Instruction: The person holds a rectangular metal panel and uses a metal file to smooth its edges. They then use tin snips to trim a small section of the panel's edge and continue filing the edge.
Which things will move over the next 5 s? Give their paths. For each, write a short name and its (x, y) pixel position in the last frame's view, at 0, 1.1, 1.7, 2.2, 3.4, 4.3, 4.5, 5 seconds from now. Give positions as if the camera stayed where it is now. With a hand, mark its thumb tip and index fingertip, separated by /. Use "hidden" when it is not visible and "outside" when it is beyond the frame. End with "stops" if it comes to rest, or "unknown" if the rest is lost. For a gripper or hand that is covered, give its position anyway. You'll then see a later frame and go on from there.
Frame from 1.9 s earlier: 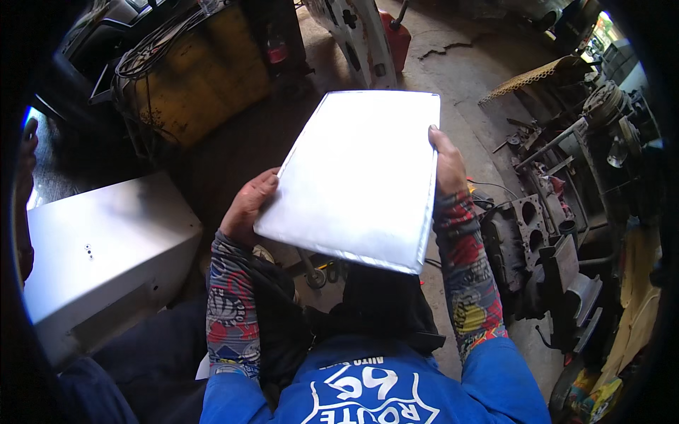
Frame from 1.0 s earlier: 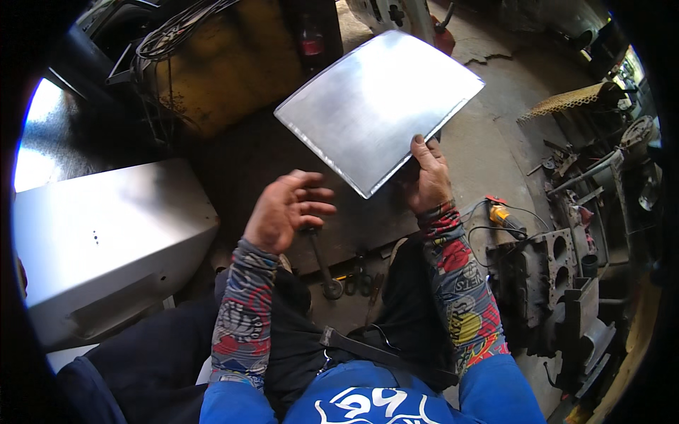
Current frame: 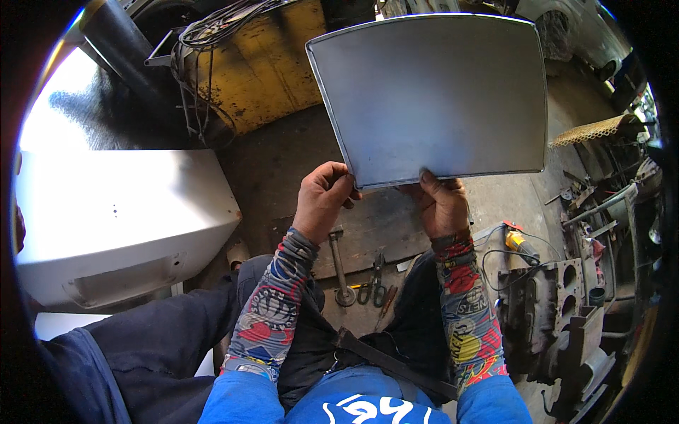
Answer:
rectangular metal panel with folded edges: (435, 95) (462, 136) (461, 129) (433, 238) (441, 233) (452, 233) stops
left hand: (349, 175)/(354, 175) (347, 176)/(344, 170) (342, 172)/(338, 158) (332, 171)/(335, 174) (352, 187)/(350, 201) (344, 209)/(338, 218) (347, 213)/(342, 219) (351, 210)/(348, 213)
right hand: (425, 172)/(428, 158) (420, 175)/(418, 164) (418, 176)/(416, 165) (454, 191)/(435, 165) (455, 166)/(417, 141) (460, 177)/(440, 150) (460, 174)/(441, 148) (455, 177)/(449, 158)

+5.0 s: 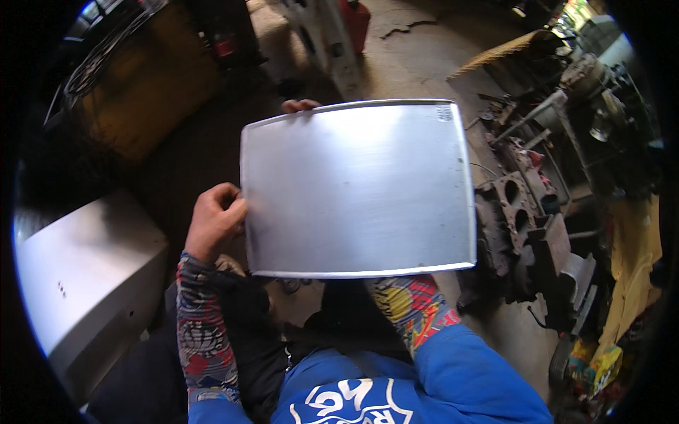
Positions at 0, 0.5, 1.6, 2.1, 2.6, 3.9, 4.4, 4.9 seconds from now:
rectangular metal panel with folded edges: (359, 187) (352, 189) (348, 192) (355, 192) (328, 166) (244, 97) (221, 116) (245, 105)
left hand: (245, 201)/(245, 206) (246, 197)/(247, 202) (256, 189)/(262, 203) (260, 190)/(270, 202) (231, 170)/(247, 174) (289, 200)/(289, 187) (291, 207)/(292, 189) (284, 190)/(276, 176)
right hand: (344, 129)/(328, 114) (346, 121)/(330, 108) (347, 112)/(316, 100) (344, 112)/(308, 102) (347, 110)/(316, 104) (297, 137)/(281, 120) (279, 143)/(262, 133) (298, 133)/(283, 125)

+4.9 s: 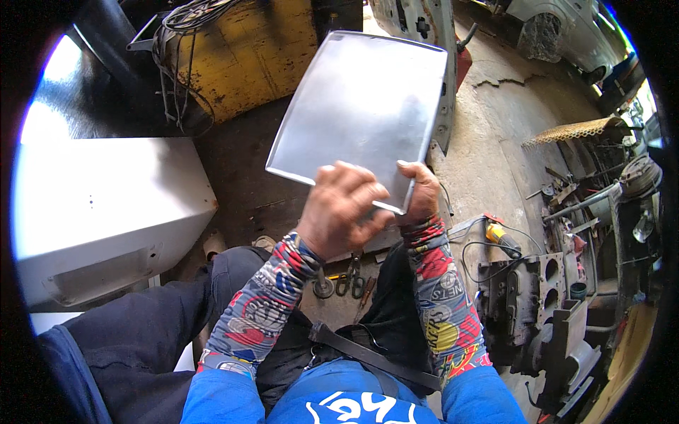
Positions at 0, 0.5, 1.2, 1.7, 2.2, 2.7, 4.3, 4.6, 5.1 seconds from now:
rectangular metal panel with folded edges: (363, 117) (382, 95) (386, 83) (388, 79) (375, 103) (371, 145) (372, 154) stops
left hand: (381, 209)/(381, 195) (302, 158)/(314, 163) (289, 146)/(298, 154) (285, 143)/(294, 145) (294, 139)/(307, 137) (282, 146)/(297, 141) (277, 156)/(294, 151) (283, 152)/(297, 147) (348, 203)/(353, 195)
right hand: (404, 162)/(390, 149) (409, 169)/(399, 148) (390, 189)/(383, 154) (393, 186)/(384, 156) (400, 170)/(386, 153) (462, 153)/(434, 131) (466, 156)/(439, 138) (466, 153)/(440, 135) (472, 157)/(447, 137)

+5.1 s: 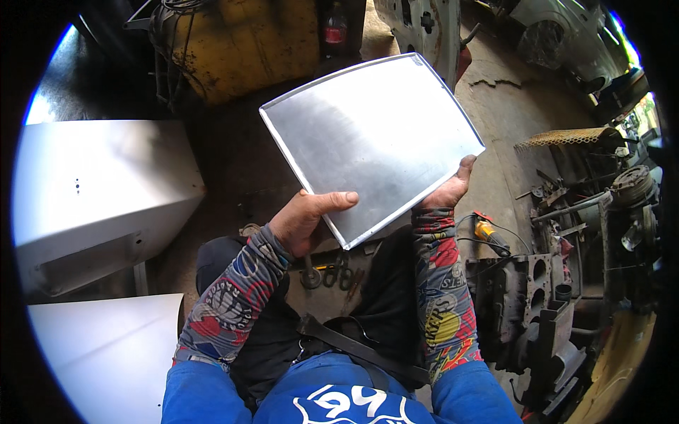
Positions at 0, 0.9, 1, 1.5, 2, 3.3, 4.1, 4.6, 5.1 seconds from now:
rectangular metal panel with folded edges: (373, 143) (338, 90) (340, 92) (330, 105) (341, 115) (386, 116) (376, 194) (352, 192) (338, 192)
left hand: (354, 192)/(355, 185) (360, 182)/(357, 168) (361, 185)/(358, 170) (353, 178)/(350, 160) (326, 140)/(335, 143) (384, 188)/(375, 131) (300, 217)/(320, 178) (293, 168)/(291, 160) (288, 171)/(289, 160)
right hand: (474, 156)/(449, 134) (371, 168)/(372, 134) (372, 167)/(373, 134) (368, 165)/(371, 139) (392, 165)/(387, 136) (379, 150)/(358, 160) (490, 135)/(485, 106) (452, 170)/(449, 164) (444, 180)/(440, 176)

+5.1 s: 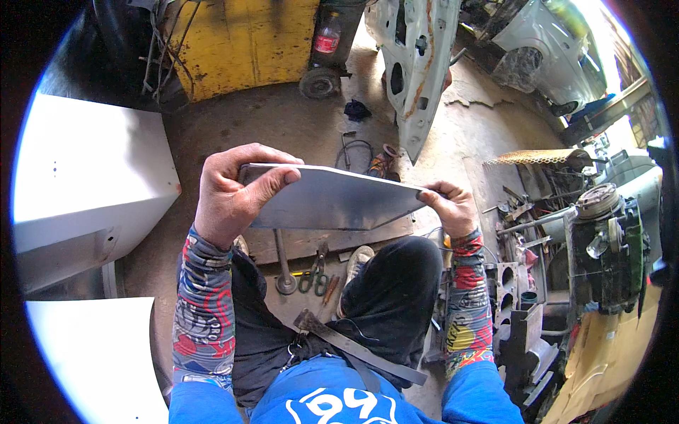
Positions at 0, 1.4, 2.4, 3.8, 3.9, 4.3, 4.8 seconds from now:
rectangular metal panel with folded edges: (331, 197) (359, 222) (320, 182) (328, 191) (332, 189) (343, 183) (354, 170)
left hand: (296, 173)/(295, 163) (322, 227)/(337, 213) (354, 246)/(367, 224) (302, 193)/(297, 181) (310, 197)/(307, 185) (323, 204)/(325, 186) (345, 209)/(350, 197)
right hand: (423, 192)/(418, 188) (442, 192)/(441, 186) (385, 223)/(370, 201) (380, 214)/(391, 210) (389, 217)/(403, 214) (402, 224)/(421, 223) (448, 206)/(415, 204)

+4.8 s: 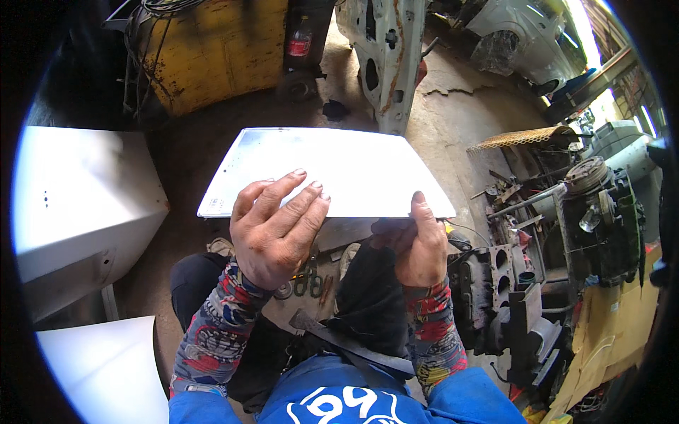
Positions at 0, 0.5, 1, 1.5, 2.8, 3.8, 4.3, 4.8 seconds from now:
rectangular metal panel with folded edges: (327, 170) (347, 154) (324, 138) (320, 132) (343, 145) (352, 208) (327, 181) (312, 179)
left hand: (321, 209)/(323, 196) (346, 212)/(352, 227) (345, 223)/(348, 233) (343, 222)/(348, 231) (334, 230)/(336, 233) (290, 189)/(295, 182) (249, 147)/(272, 152) (212, 154)/(245, 159)
right hand: (424, 195)/(392, 197) (402, 218)/(381, 218) (383, 228)/(366, 233) (381, 238)/(366, 227) (493, 217)/(448, 191) (419, 183)/(397, 180) (395, 159)/(382, 159) (393, 162)/(378, 154)

